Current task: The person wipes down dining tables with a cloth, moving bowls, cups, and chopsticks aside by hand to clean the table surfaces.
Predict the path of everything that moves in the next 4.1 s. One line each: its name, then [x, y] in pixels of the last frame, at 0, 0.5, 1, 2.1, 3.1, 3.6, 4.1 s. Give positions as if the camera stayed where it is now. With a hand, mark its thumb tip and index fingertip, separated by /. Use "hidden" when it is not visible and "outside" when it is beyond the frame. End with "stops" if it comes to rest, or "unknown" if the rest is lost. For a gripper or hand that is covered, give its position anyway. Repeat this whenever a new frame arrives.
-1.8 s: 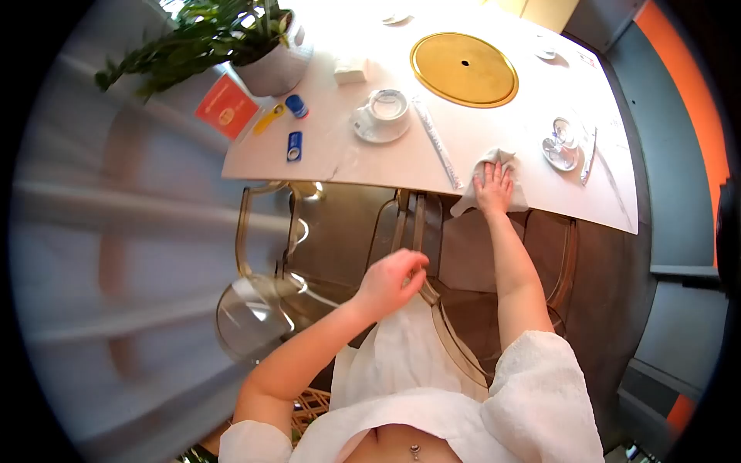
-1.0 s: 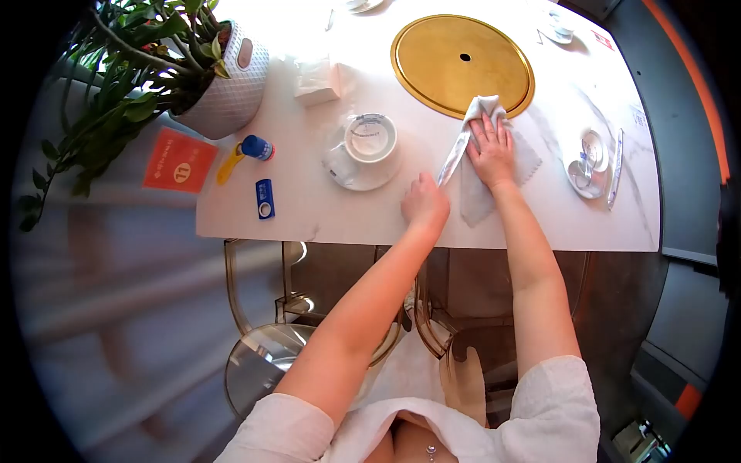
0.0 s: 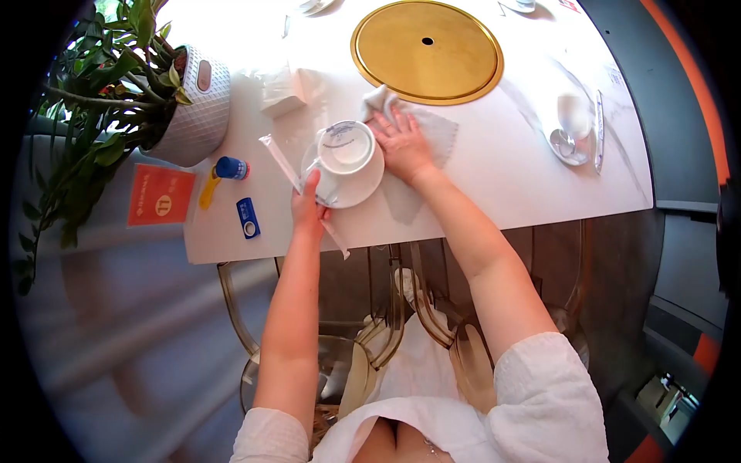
white wiping cloth: [410, 145] [537, 203] [311, 210] [386, 158] [485, 192] [381, 227] [331, 232]
wrapped tableware set with upturned bowl: [344, 163] [291, 298] [281, 328] [323, 233] [352, 163] stops
wrapped chopsticks: [303, 194] [256, 318] [251, 347] [278, 256] [306, 186] [432, 171] [432, 166]
left hand: [316, 170]/[318, 172] [253, 320]/[261, 303] [248, 352]/[258, 333] [291, 251]/[289, 236] [331, 174]/[317, 180] [439, 175]/[424, 156] [282, 202]/[267, 192]
right hand: [374, 144]/[368, 122] [521, 197]/[530, 180] [294, 219]/[283, 201] [363, 164]/[357, 141] [469, 185]/[485, 165] [366, 250]/[364, 221] [301, 247]/[292, 223]

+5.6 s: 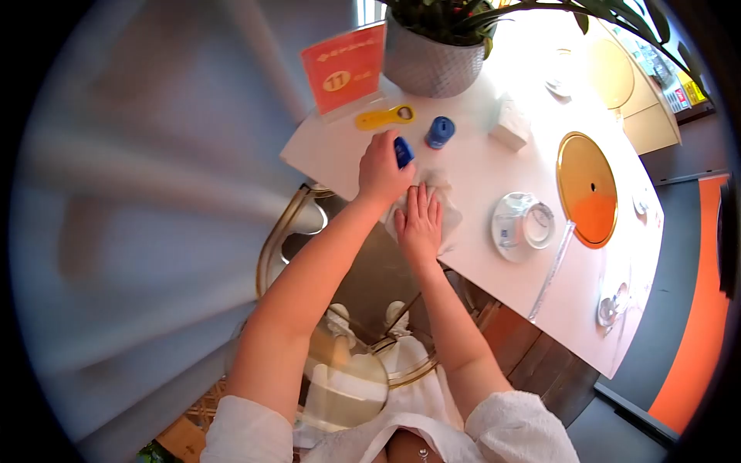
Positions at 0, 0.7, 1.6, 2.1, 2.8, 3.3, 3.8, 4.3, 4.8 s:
white wiping cloth: [427, 211] [409, 179] [421, 138] [342, 170] [423, 160] [443, 228] [455, 237] [474, 163] [468, 266]
blue bottle opener: [401, 152] [489, 147] [332, 173] [267, 266] [328, 220] [409, 128] [414, 140] stops
yellow bottle opener: [384, 117] [384, 117] [343, 169] [283, 256] [340, 216] [413, 124] [394, 131] stops
blue toothpick holder: [439, 132] [491, 141] [489, 158] [489, 158] [489, 158] [489, 158] [489, 158] [427, 156] [440, 165]
left hand: [412, 158]/[396, 133] [497, 157]/[488, 130] [344, 181]/[328, 166] [288, 271]/[270, 255] [347, 226]/[330, 206] [418, 141]/[405, 120] [495, 160]/[488, 131] [447, 169]/[432, 141] [456, 188]/[441, 156]
right hand: [399, 211]/[410, 186] [385, 192]/[392, 166] [418, 113]/[435, 99] [313, 181]/[311, 157] [408, 151]/[424, 131] [415, 238]/[425, 212] [415, 238]/[427, 211] [463, 144]/[483, 135] [450, 277]/[457, 254]

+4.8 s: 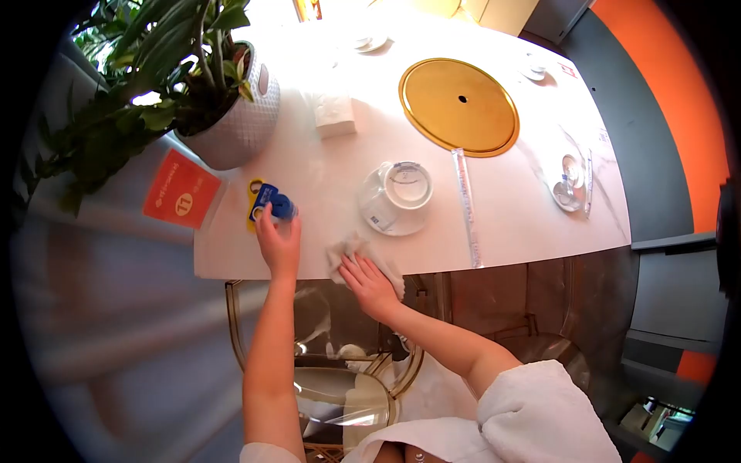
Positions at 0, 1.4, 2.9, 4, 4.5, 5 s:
white wiping cloth: [365, 267] [620, 391] [657, 177] [587, 111] [556, 65] [568, 50]
left hand: [299, 219]/[270, 205] [568, 388]/[576, 381] [661, 182]/[659, 182] [608, 116]/[606, 116] [608, 97]/[606, 97] [627, 124]/[626, 123]
right hand: [357, 287]/[344, 265] [637, 386]/[635, 376] [655, 167]/[650, 163] [589, 117]/[584, 112] [550, 59]/[543, 49] [568, 48]/[564, 49]

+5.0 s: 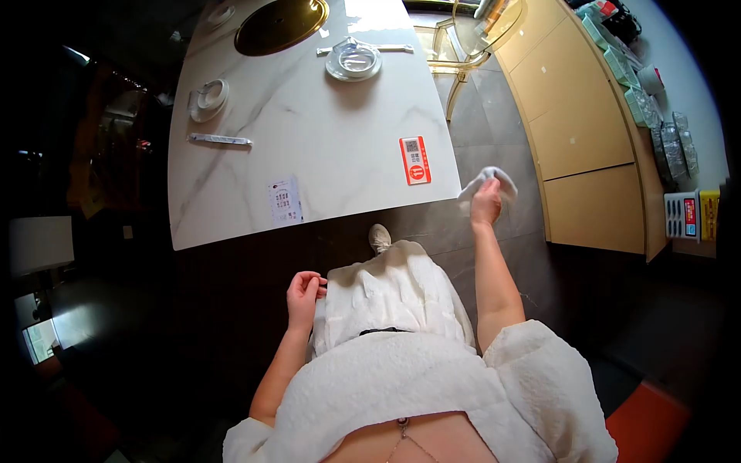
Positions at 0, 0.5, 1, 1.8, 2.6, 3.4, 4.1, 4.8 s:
white wiping cloth: [487, 188] [414, 97] [424, 144] [412, 107] [396, 100] [375, 3] [381, 78] [302, 101]
wrapped tableware set with glass: [353, 60] [353, 60] [353, 60] [353, 60] [353, 60] [352, 60] [362, 104] [409, 202]
wrapped chopsticks: [366, 47] [366, 47] [366, 47] [366, 47] [358, 39] [360, 94] [402, 132] [464, 209]
left hand: [315, 277]/[318, 276] [362, 231]/[364, 230] [426, 204]/[427, 204] [453, 258]/[453, 256] [385, 35]/[386, 31] [351, 59]/[341, 80] [362, 109]/[357, 123] [423, 215]/[419, 224]
right hand: [485, 179]/[488, 181] [411, 105]/[407, 91] [443, 154]/[429, 142] [416, 120]/[405, 105] [399, 114]/[382, 115] [376, 9]/[369, 2] [390, 99]/[371, 102] [306, 114]/[289, 111]

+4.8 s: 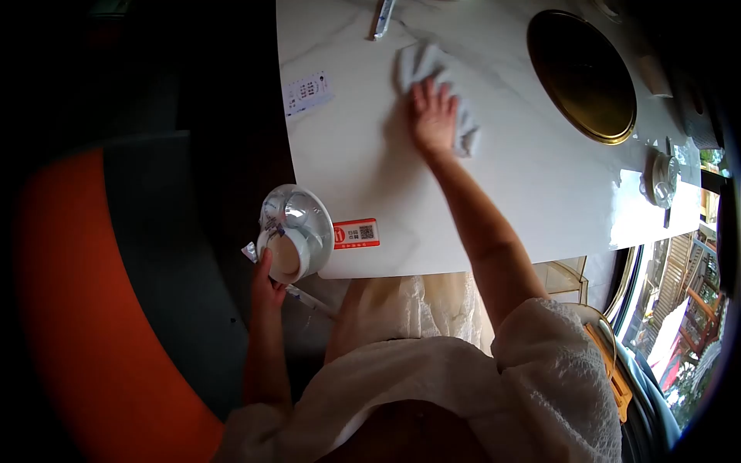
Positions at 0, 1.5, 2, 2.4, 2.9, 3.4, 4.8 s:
white wiping cloth: [435, 98] [495, 237] [587, 210] [587, 208] [588, 207] [591, 205] [623, 198]
wrapped tableware set with glass: [294, 233] [457, 165] [468, 155] stops
wrapped chopsticks: [287, 287] [412, 215] [426, 215] [490, 196] [507, 160] stops
wrapped chopsticks: [383, 16] [383, 16] [383, 16] [383, 16] [383, 16] outside [427, 12]
left hand: [262, 251]/[270, 243] [436, 163]/[428, 167] [450, 160]/[436, 170] [510, 153]/[503, 150] [459, 53]/[438, 36] [413, 20]/[400, 24] [563, 410]/[560, 398]
right hand: [413, 106]/[418, 84] [480, 246]/[493, 228] [580, 200]/[595, 190] [579, 201]/[595, 191] [581, 201]/[596, 192] [581, 200]/[597, 187] [598, 423]/[605, 415]

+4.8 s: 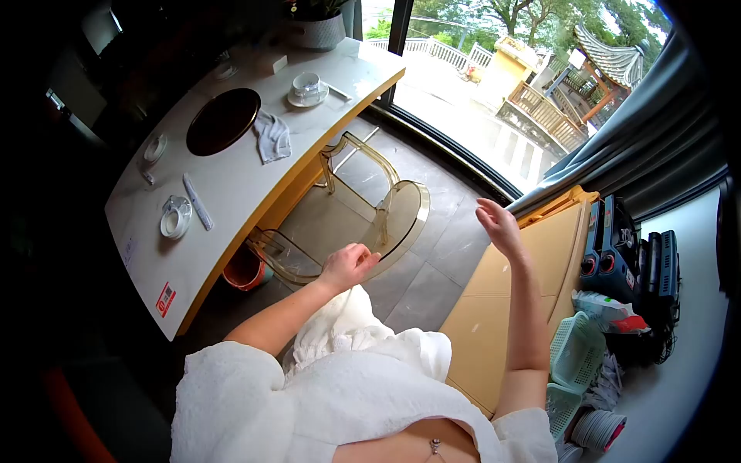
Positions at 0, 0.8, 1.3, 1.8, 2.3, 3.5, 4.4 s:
white wiping cloth: [272, 137] [272, 137] [272, 137] [270, 135] [301, 122] [316, 122] [319, 126]
wrapped chopsticks: [332, 88] [332, 88] [332, 88] [332, 88] [323, 85] [271, 105] [286, 104]
left hand: [378, 257]/[367, 258] [382, 188]/[380, 193] [368, 173]/[366, 176] [385, 135]/[381, 137] [346, 70]/[339, 71] [296, 78]/[285, 93] [298, 82]/[298, 91]
right hand: [476, 211]/[478, 201] [400, 178]/[404, 189] [361, 139]/[364, 144] [272, 141]/[265, 128] [304, 128]/[292, 116] [311, 126]/[297, 123] [312, 127]/[300, 122]

